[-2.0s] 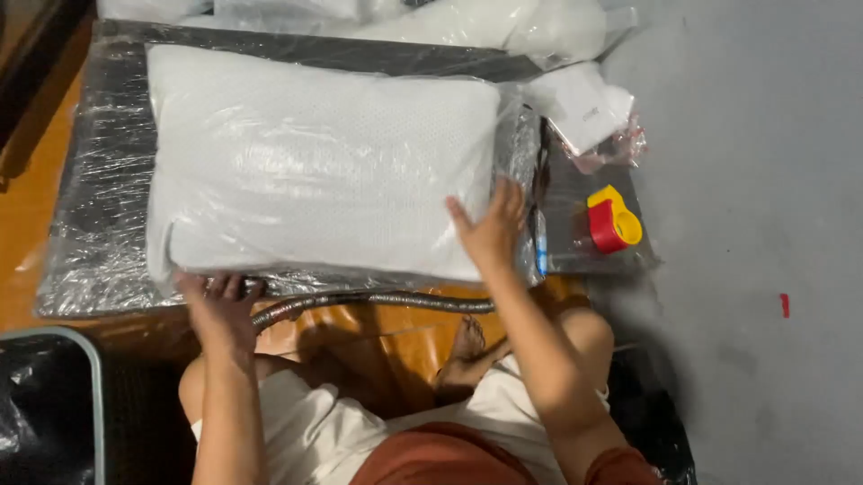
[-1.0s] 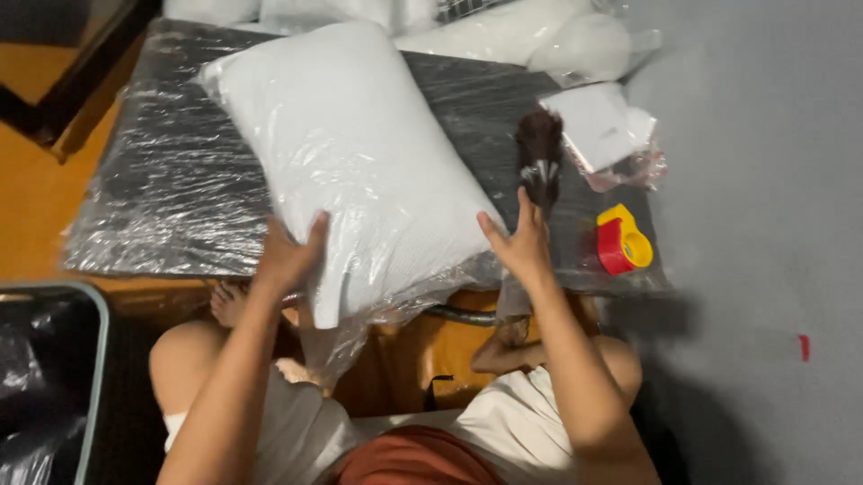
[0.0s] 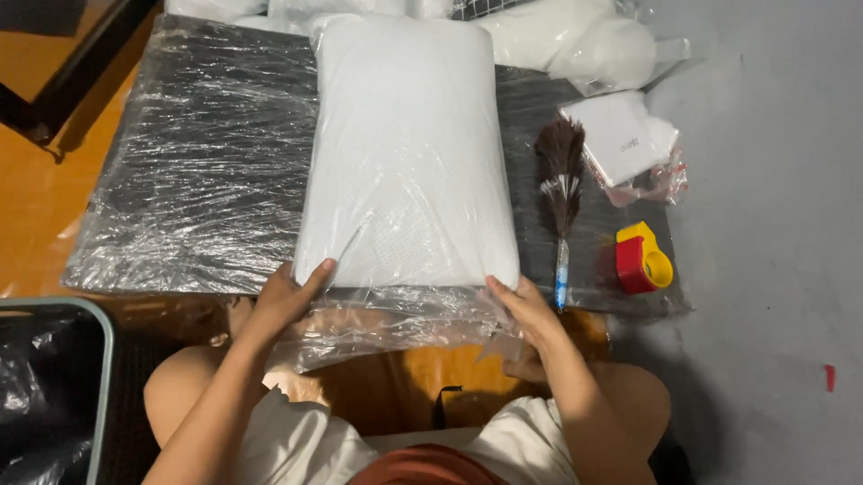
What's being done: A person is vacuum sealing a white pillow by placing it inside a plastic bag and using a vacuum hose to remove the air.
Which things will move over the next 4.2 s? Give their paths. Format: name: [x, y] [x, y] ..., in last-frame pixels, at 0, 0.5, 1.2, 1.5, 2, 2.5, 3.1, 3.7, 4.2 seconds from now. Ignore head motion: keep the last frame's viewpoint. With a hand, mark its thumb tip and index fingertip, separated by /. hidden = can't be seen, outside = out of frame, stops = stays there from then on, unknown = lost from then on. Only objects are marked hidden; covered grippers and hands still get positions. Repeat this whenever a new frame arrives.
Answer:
white pillow in clear plastic bag: [409, 159] [402, 171] [401, 170] [405, 167] [401, 163] [409, 172] [401, 178] [406, 163] [407, 171]
brown feather duster: [561, 194] [561, 194] [561, 194] [551, 196] [316, 309] [376, 122] [455, 125] [423, 311] [529, 105]
left hand: [334, 263]/[310, 279] [293, 293]/[266, 283] [337, 348]/[349, 353] [396, 331]/[403, 337] [397, 341]/[398, 354] [397, 346]/[390, 355] [396, 359]/[389, 355] [388, 362]/[402, 366] [382, 362]/[395, 367]
right hand: [487, 279]/[493, 276] [481, 307]/[483, 294] [549, 277]/[580, 268] [562, 279]/[573, 271] [498, 302]/[479, 272] [489, 147]/[493, 145] [543, 211]/[558, 212] [522, 333]/[538, 322] [538, 206]/[545, 210]

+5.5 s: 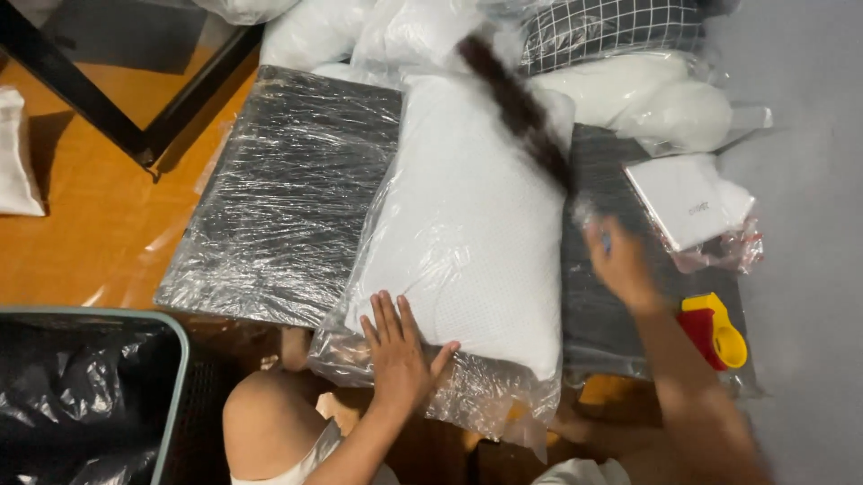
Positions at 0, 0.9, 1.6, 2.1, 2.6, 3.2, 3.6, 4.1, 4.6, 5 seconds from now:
white pillow in clear plastic bag: [469, 226] [469, 226] [477, 194] [463, 222] [459, 217] [463, 233] [455, 225] [467, 215] [475, 222] [475, 222]
brown feather duster: [533, 135] [642, 234] [642, 234] [642, 234] [642, 234] [628, 226] [488, 242] [442, 389] [475, 260] [442, 175]
left hand: [456, 341]/[398, 294] [411, 321]/[342, 294] [469, 331]/[482, 326] [482, 425]/[474, 412] [418, 343]/[359, 301] [331, 356]/[344, 354] [402, 377]/[415, 378] [399, 397]/[414, 401] [474, 323]/[415, 267] [489, 317]/[432, 262]
right hand: [592, 230]/[598, 224] [607, 303]/[624, 302] [416, 319]/[424, 259] [465, 332]/[488, 283] [589, 273]/[614, 250] [647, 288]/[658, 281] [581, 297]/[582, 282] [552, 418]/[539, 360] [552, 283]/[546, 258] [542, 208]/[539, 180]

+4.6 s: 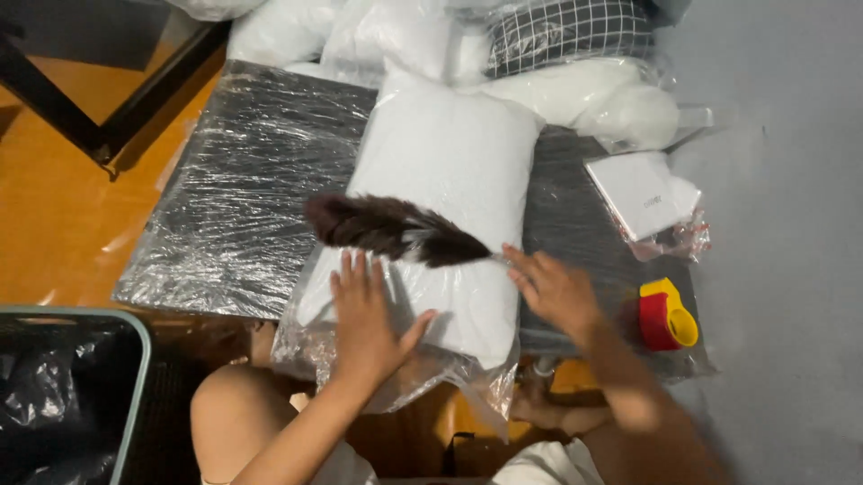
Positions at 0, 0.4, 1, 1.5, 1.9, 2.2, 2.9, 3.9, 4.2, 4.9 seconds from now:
white pillow in clear plastic bag: [434, 218] [434, 218] [434, 218] [434, 218] [434, 218] [434, 218] [434, 218] [434, 218] [438, 216] [458, 202]
brown feather duster: [418, 237] [392, 165] [530, 105] [458, 304] [453, 316] [449, 387] [407, 288] [446, 350] [584, 212] [573, 237]
left hand: [436, 314]/[377, 260] [452, 309]/[396, 256] [449, 310]/[393, 251] [306, 261]/[289, 264] [307, 261]/[309, 285] [333, 272]/[325, 291] [358, 284]/[330, 292] [306, 267]/[334, 290] [353, 272]/[341, 288] [385, 240]/[366, 255]
right hand: [512, 276]/[506, 252] [502, 204]/[499, 177] [576, 187]/[587, 179] [556, 338]/[571, 337] [544, 381]/[561, 371] [535, 400]/[547, 385] [507, 300]/[504, 279] [541, 355]/[547, 338] [596, 283]/[612, 293] [528, 293]/[538, 287]

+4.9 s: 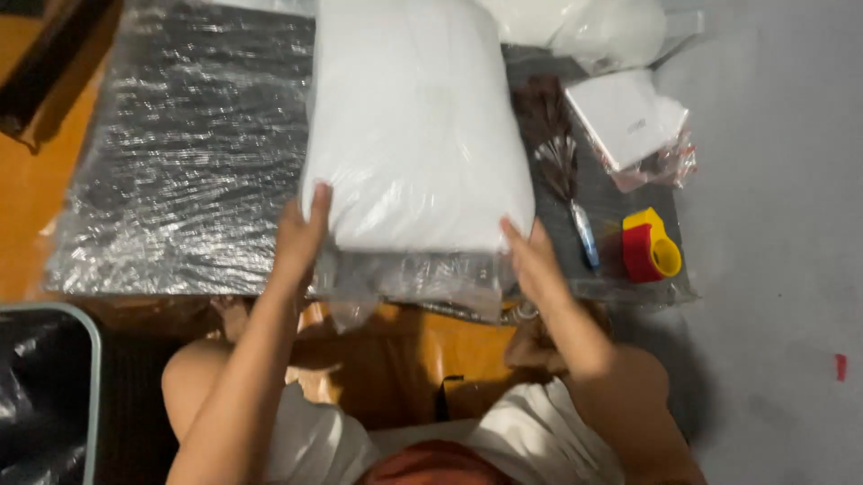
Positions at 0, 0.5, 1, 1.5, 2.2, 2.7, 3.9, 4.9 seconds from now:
white pillow in clear plastic bag: [415, 128] [395, 125] [389, 127] [397, 122] [389, 126] [397, 120] [393, 142] [393, 142]
brown feather duster: [557, 159] [557, 159] [557, 159] [557, 159] [519, 108] [419, 180] [541, 50] [339, 261]
left hand: [332, 177]/[318, 199] [306, 246]/[281, 241] [253, 274]/[248, 278] [373, 289]/[377, 293] [401, 295]/[409, 297] [403, 304]/[409, 313] [421, 262]/[361, 196] [253, 203]/[209, 183]
right hand: [500, 219]/[511, 211] [498, 256]/[500, 246] [490, 280]/[494, 277] [516, 266]/[520, 258] [574, 201]/[577, 205] [506, 269]/[525, 261] [575, 121]/[591, 130] [443, 249]/[432, 225]

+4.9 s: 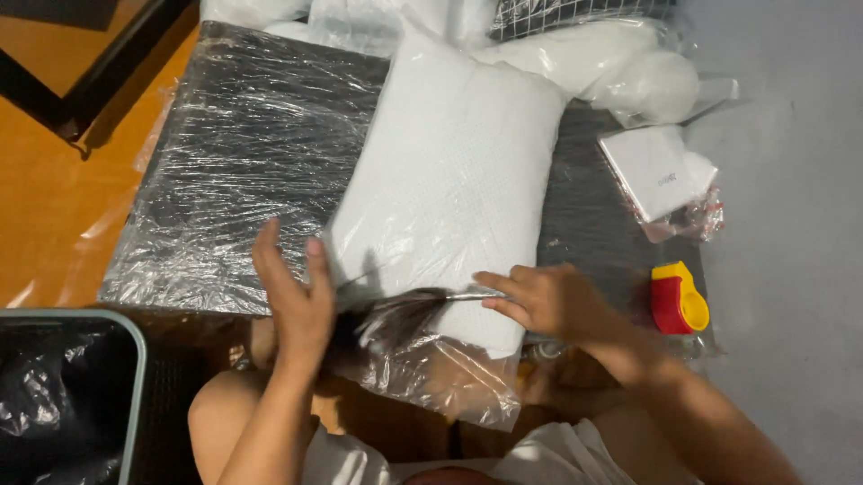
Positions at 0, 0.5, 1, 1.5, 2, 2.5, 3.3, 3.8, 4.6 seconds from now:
brown feather duster: [405, 313] [456, 157] [527, 144] [470, 233] [599, 210] [611, 221] [604, 214] [581, 189] [589, 92]
left hand: [320, 246]/[279, 222] [373, 264]/[316, 245] [344, 297]/[300, 263] [305, 331]/[269, 285] [401, 250]/[368, 203] [416, 264]/[350, 216] [415, 290]/[347, 254] stops
right hand: [490, 303]/[479, 278] [552, 213]/[544, 215] [595, 249]/[578, 253] [551, 328]/[551, 310] [607, 279]/[617, 282] [477, 316]/[520, 303] [603, 297]/[629, 287] [594, 300]/[598, 300] [601, 144]/[613, 138]

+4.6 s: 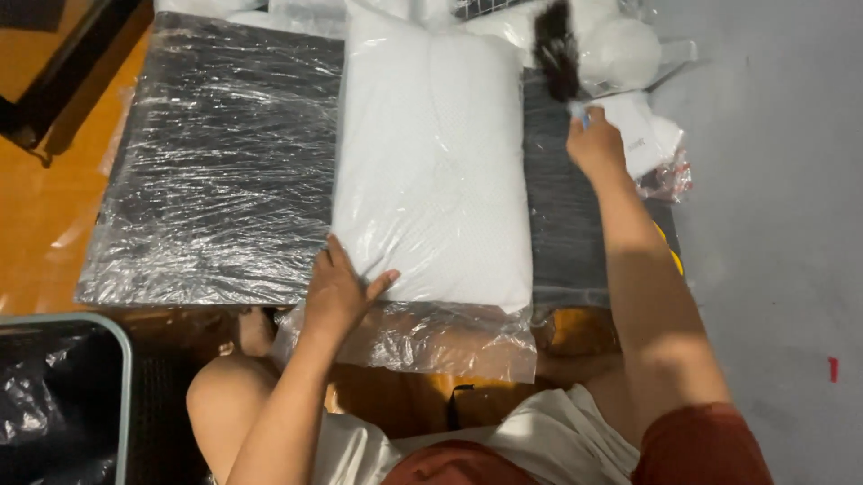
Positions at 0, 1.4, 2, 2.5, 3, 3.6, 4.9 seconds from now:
white pillow in clear plastic bag: [431, 164] [431, 164] [423, 161] [418, 150] [394, 150] [423, 175] [438, 187]
brown feather duster: [561, 67] [450, 329] [572, 184] [572, 184] [572, 184] [580, 191] [619, 143]
left hand: [396, 273]/[331, 241] [308, 223]/[280, 232] [373, 260]/[333, 275] [380, 233]/[337, 234] [480, 255]/[493, 238] [499, 362]/[483, 360] [418, 400]/[432, 412]
right hand: [575, 119]/[587, 112] [570, 310]/[568, 326] [531, 258]/[552, 244] [467, 267]/[500, 240] [477, 296]/[481, 292] [601, 268]/[613, 263] [617, 213]/[635, 199]

